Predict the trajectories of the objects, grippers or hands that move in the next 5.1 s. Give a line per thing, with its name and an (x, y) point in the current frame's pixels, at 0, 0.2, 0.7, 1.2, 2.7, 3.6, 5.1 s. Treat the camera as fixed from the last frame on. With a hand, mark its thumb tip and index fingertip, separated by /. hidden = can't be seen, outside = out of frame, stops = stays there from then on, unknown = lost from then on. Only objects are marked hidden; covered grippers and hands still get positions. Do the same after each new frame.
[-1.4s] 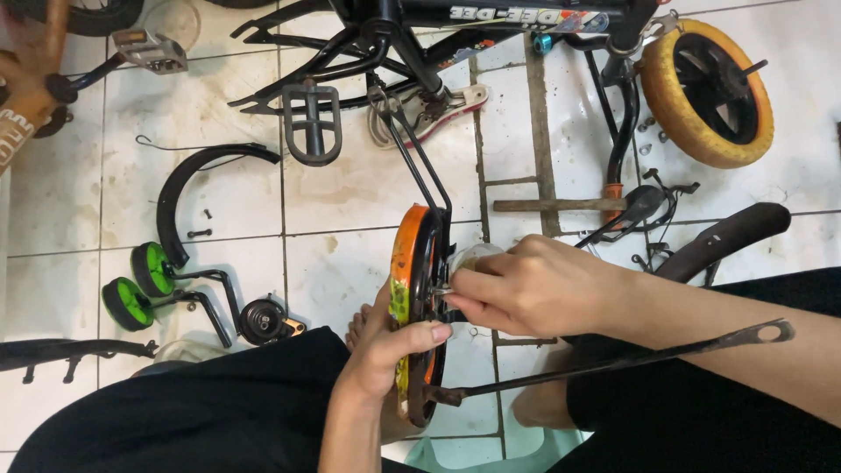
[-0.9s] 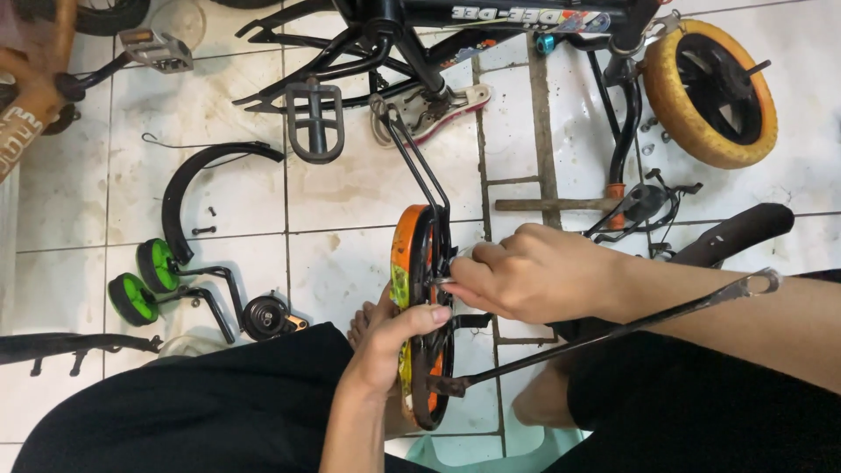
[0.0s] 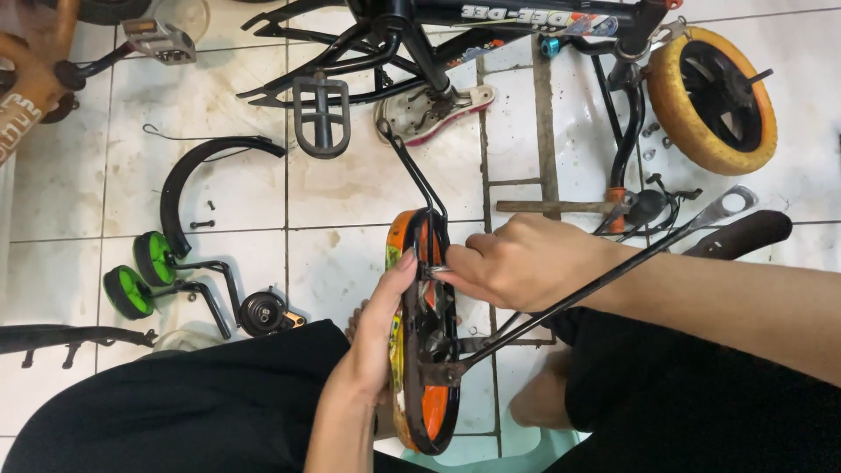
orange and black chain guard with metal struts: (424, 331) (425, 331) (424, 327) (419, 283) (432, 282) (410, 276) (427, 279)
red-handled screwdriver: (439, 271) (443, 273) (446, 272) (469, 261) (470, 259) (467, 278) (477, 286)
left hand: (402, 260)/(442, 270) (412, 272)/(434, 277) (414, 268)/(436, 257) (409, 297)/(399, 291) (409, 303)/(415, 274) (422, 335)/(403, 200) (443, 319)/(409, 188)
right hand: (449, 279)/(481, 268) (453, 287)/(492, 291) (454, 280)/(484, 266) (433, 267)/(438, 293) (497, 210)/(464, 243) (485, 270)/(485, 301) (474, 273)/(493, 306)

